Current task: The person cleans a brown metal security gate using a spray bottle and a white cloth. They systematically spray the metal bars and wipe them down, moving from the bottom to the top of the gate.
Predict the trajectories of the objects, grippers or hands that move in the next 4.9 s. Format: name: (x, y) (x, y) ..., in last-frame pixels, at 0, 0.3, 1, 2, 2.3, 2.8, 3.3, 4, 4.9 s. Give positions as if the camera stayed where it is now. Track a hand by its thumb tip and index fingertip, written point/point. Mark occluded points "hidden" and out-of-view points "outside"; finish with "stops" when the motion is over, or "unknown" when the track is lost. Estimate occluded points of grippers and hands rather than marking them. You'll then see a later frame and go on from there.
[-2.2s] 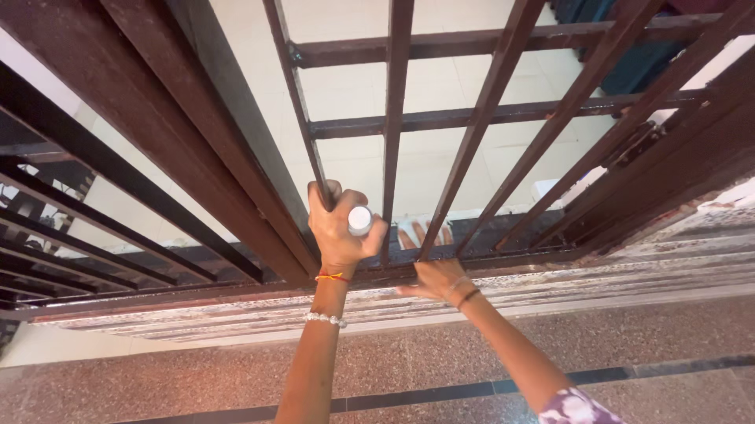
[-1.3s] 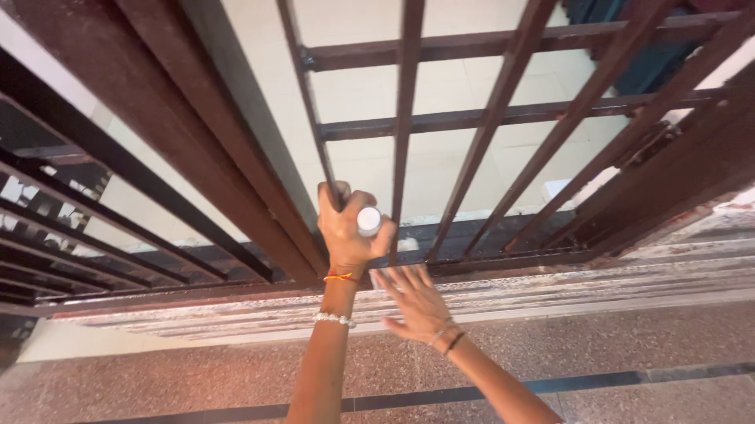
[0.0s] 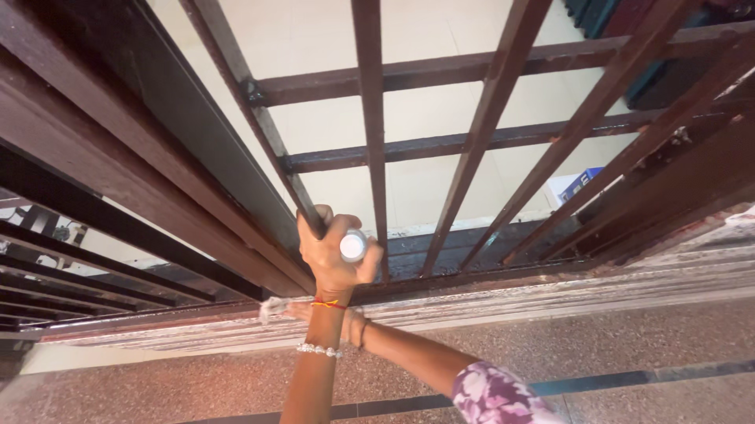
white cloth: (275, 310) (380, 292) (565, 271) (525, 238) (472, 276) (412, 275) (378, 280) (523, 233) (386, 278)
right hand: (348, 317)/(323, 312) (404, 301)/(382, 299) (568, 303)/(553, 275) (493, 286)/(511, 229) (442, 338)/(458, 278) (394, 336)/(394, 270) (356, 324)/(362, 276) (490, 273)/(511, 237) (359, 345)/(365, 284)

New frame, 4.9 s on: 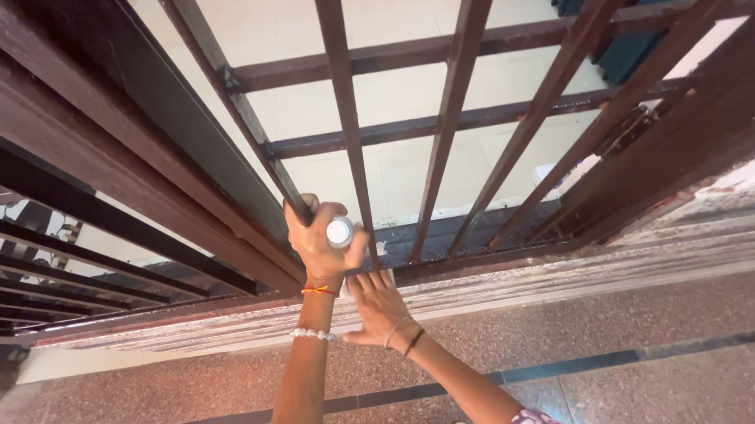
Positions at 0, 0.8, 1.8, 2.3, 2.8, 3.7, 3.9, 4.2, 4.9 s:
small clear spray bottle with white top: (340, 233) (342, 235) (342, 235) (339, 223) (346, 216) (356, 213) (361, 215) (352, 215) (354, 212)
white cloth: (373, 271) (427, 275) (435, 279) (580, 245) (609, 128) (591, 158) (537, 221) (667, 199) (558, 223)
left hand: (360, 227)/(341, 216) (363, 232)/(343, 218) (367, 229)/(345, 216) (362, 221)/(345, 208) (366, 213)/(349, 199) (375, 208)/(359, 195) (379, 211)/(364, 197) (371, 210)/(356, 197) (371, 209)/(355, 196)
right hand: (347, 337)/(352, 278) (406, 315)/(414, 273) (456, 278)/(432, 283) (576, 269)/(571, 256) (603, 127)/(607, 132) (601, 157)/(606, 149) (552, 218)/(555, 216) (664, 220)/(686, 205) (563, 227)/(562, 225)

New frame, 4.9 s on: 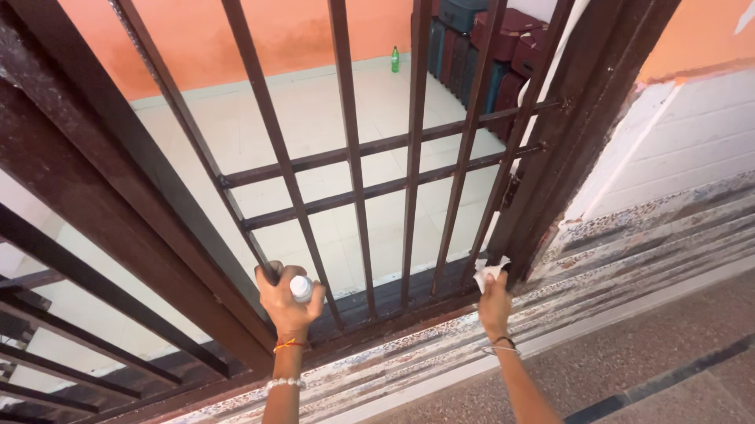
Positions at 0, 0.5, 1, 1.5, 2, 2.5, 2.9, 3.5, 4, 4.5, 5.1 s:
small clear spray bottle with white top: (302, 289) (298, 287) (304, 292) (304, 290) (303, 288) (305, 285) (303, 285) (302, 285) (295, 305) (266, 350) (216, 300)
white cloth: (490, 272) (485, 187) (485, 265) (446, 232) (437, 288) (400, 240) (398, 297) (355, 273) (340, 267) (319, 284) (245, 244)
left hand: (317, 284)/(302, 275) (314, 281)/(300, 273) (320, 286)/(305, 279) (320, 283)/(305, 276) (319, 284)/(304, 277) (319, 279)/(303, 273) (316, 280)/(302, 273) (315, 281)/(301, 275) (309, 307)/(301, 293) (284, 356)/(285, 343) (235, 309)/(235, 303)
right hand: (493, 275)/(494, 273) (487, 188)/(493, 182) (487, 268)/(490, 259) (443, 238)/(446, 225) (440, 295)/(439, 278) (400, 247)/(398, 235) (399, 306)/(397, 292) (354, 279)/(364, 277) (347, 279)/(352, 265) (324, 291)/(329, 284) (252, 252)/(260, 245)

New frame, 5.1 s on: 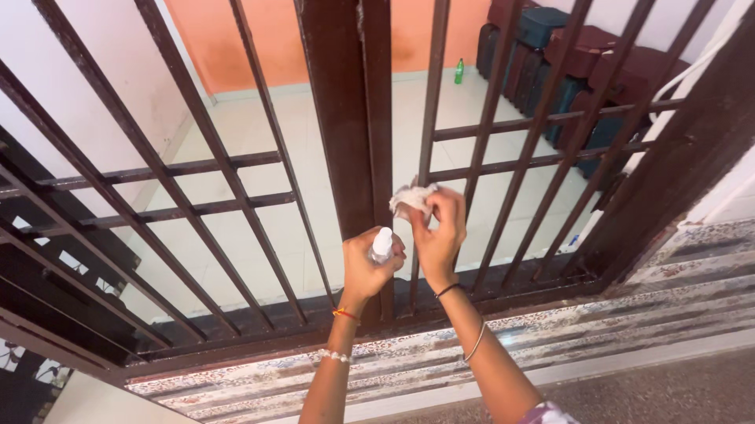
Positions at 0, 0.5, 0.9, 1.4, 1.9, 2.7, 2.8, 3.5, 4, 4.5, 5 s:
small clear spray bottle with white top: (381, 247) (380, 249) (381, 253) (382, 255) (457, 276) (477, 257) (478, 255) (475, 251) (467, 249) (458, 250) (450, 242)
white cloth: (413, 200) (409, 302) (421, 308) (430, 315) (464, 305) (483, 310) (512, 288) (481, 290) (513, 298) (505, 289) (507, 291)
left hand: (397, 258)/(397, 252) (395, 261)/(394, 256) (396, 266)/(394, 260) (397, 269)/(403, 249) (465, 289)/(464, 266) (495, 256)/(486, 246) (494, 250)/(485, 247) (492, 247)/(478, 241) (484, 243)/(467, 239) (481, 246)/(455, 232) (471, 242)/(453, 235)
right hand: (416, 209)/(429, 202) (416, 307)/(420, 312) (427, 337)/(419, 293) (432, 332)/(423, 304) (459, 327)/(457, 314) (500, 319)/(483, 296) (513, 310)/(502, 290) (480, 304)/(477, 290) (525, 313)/(502, 296) (502, 309)/(499, 298) (493, 302)/(482, 284)

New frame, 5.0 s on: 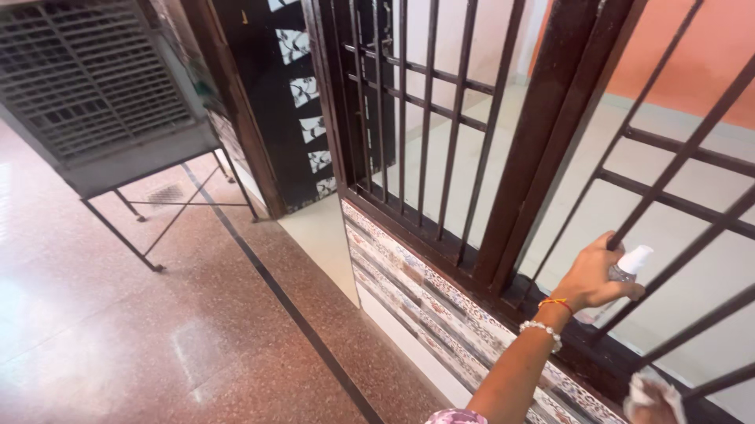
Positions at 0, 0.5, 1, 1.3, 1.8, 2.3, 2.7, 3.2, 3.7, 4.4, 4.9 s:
small clear spray bottle with white top: (616, 280) (597, 275) (629, 287) (628, 291) (629, 295) (624, 289) (629, 292) (627, 289) (630, 286) stops
white cloth: (652, 395) (696, 411) outside outside outside outside outside outside (735, 418) (692, 396) outside
left hand: (639, 295)/(626, 280) (622, 289)/(610, 267) (653, 299)/(641, 284) (648, 304)/(637, 286) (649, 306)/(637, 292) (643, 303)/(634, 286) (648, 307)/(639, 293) (645, 304)/(635, 289) (646, 303)/(637, 289) (646, 311)/(633, 292) (649, 310)/(646, 284)
right hand: (623, 387)/(628, 363) (672, 419)/(690, 386) outside/(721, 422) outside outside outside outside outside outside (616, 401)/(675, 372) outside

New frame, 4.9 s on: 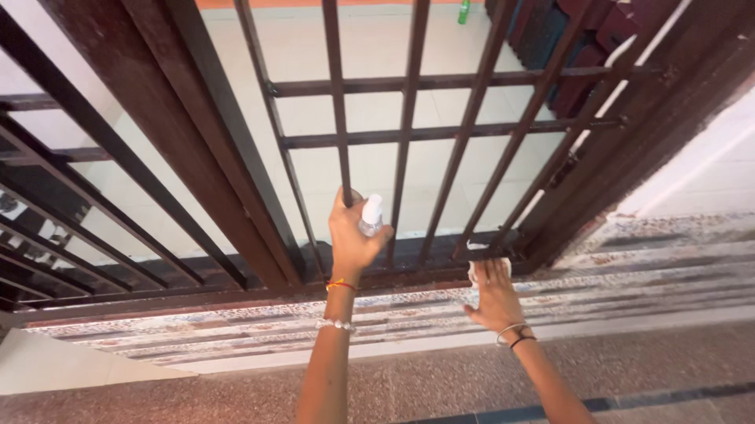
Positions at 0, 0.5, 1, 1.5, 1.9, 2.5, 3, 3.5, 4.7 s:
white cloth: (488, 269) (461, 273) (434, 277) (427, 287) (275, 297) (484, 271) (413, 248) (408, 260) (380, 279)
left hand: (390, 230)/(376, 209) (388, 234)/(378, 214) (392, 232)/(376, 217) (389, 233)/(374, 221) (387, 232)/(376, 210) (379, 235)/(369, 219) (390, 234)/(381, 224) (392, 229)/(381, 218) (397, 230)/(384, 207)
right hand: (466, 307)/(482, 259) (342, 305)/(352, 279) (422, 308)/(420, 276) (447, 301)/(426, 286) (298, 307)/(273, 299) (489, 301)/(480, 267) (394, 297)/(407, 253) (406, 279)/(405, 272) (385, 292)/(371, 279)

